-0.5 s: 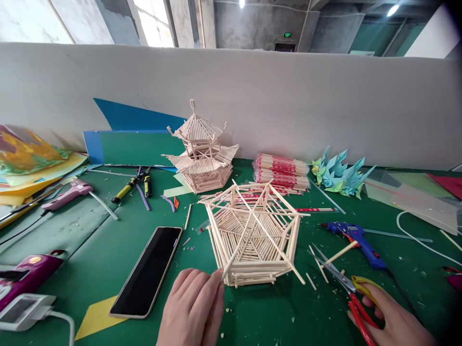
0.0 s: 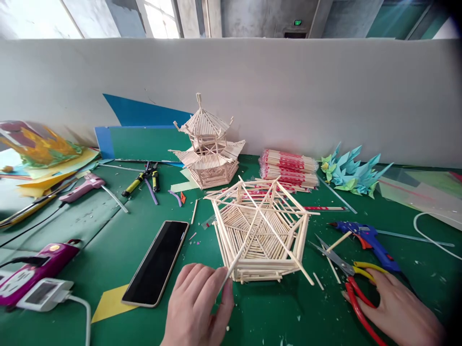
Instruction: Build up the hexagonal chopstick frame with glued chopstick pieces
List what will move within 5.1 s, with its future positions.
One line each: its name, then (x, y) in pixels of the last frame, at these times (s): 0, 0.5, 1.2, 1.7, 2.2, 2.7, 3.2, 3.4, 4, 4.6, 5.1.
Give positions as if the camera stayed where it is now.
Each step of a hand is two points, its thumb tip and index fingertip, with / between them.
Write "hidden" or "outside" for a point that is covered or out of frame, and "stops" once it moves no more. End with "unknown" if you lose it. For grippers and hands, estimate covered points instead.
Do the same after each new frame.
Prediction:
chopsticks in red printed wrapper: (322, 209) (322, 209) (322, 209) (322, 209) (322, 209) (322, 209) (309, 209) (308, 209) (308, 200) (317, 203) (317, 203)
left hand: (225, 282)/(233, 277) (226, 277)/(230, 285) (215, 263)/(218, 268) (209, 260)/(212, 263) (208, 260)/(212, 262) (209, 257)/(213, 260) (213, 258)/(215, 257) (213, 257)/(214, 258) (211, 262)/(214, 260) (204, 270)/(206, 261) (205, 276)/(206, 260)
right hand: (351, 287)/(362, 271) (347, 279)/(346, 267) (285, 278)/(285, 274) (346, 244)/(344, 234) (291, 190)/(291, 187) (302, 193)/(300, 189) (310, 212)/(307, 207) (309, 212)/(307, 208) (311, 205)/(309, 201) (344, 244)/(334, 233) (342, 236)/(335, 238)

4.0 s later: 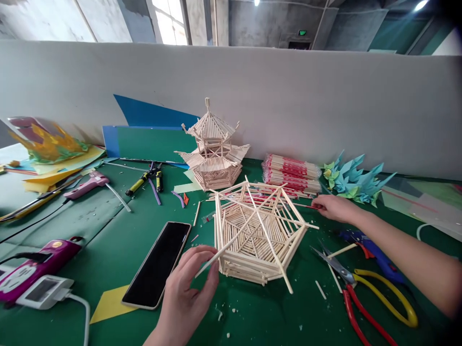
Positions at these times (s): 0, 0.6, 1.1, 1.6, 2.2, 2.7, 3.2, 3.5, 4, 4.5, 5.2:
cut chopstick piece: (341, 251) (343, 251) (346, 248) (348, 244) (339, 241) (336, 246) stops
cut chopstick piece: (334, 276) (334, 276) (334, 276) (334, 276) (334, 276) (334, 276) (326, 267) (323, 264) (371, 256) (308, 255) (227, 273)
chopsticks in red printed wrapper: (312, 207) (321, 211) stops
left hand: (216, 265)/(219, 263) (210, 273)/(212, 264) (209, 279)/(210, 263) (213, 274)/(215, 260) (212, 271)/(215, 259) (216, 269)/(215, 253) (220, 274)/(221, 259) (219, 279)/(222, 265) (213, 281)/(213, 262) (184, 308)/(191, 300) (213, 279)/(215, 263)
right hand: (314, 211)/(312, 207) (348, 252)/(338, 241) (347, 244)/(339, 247) (348, 241)/(340, 243) (342, 250)/(337, 239) (339, 285)/(337, 282) (336, 277)/(339, 287) (333, 273)/(324, 266) (366, 249)/(373, 232) (332, 245)/(326, 238) (243, 253)/(238, 258)

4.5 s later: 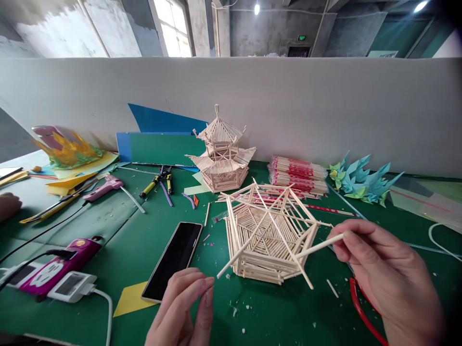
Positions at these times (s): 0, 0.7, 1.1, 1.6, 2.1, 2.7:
cut chopstick piece: (321, 245) (246, 262) (242, 253) (236, 257) stops
left hand: (206, 296)/(215, 287) (230, 271)/(232, 256) (236, 266)/(235, 267) (234, 264)/(225, 287) (235, 262)/(225, 285) (238, 263)/(228, 288)
right hand: (343, 237)/(337, 231) (259, 245)/(254, 250) (258, 236)/(251, 242) (255, 237)/(248, 243) (258, 241)/(246, 246) (261, 241)/(249, 244)

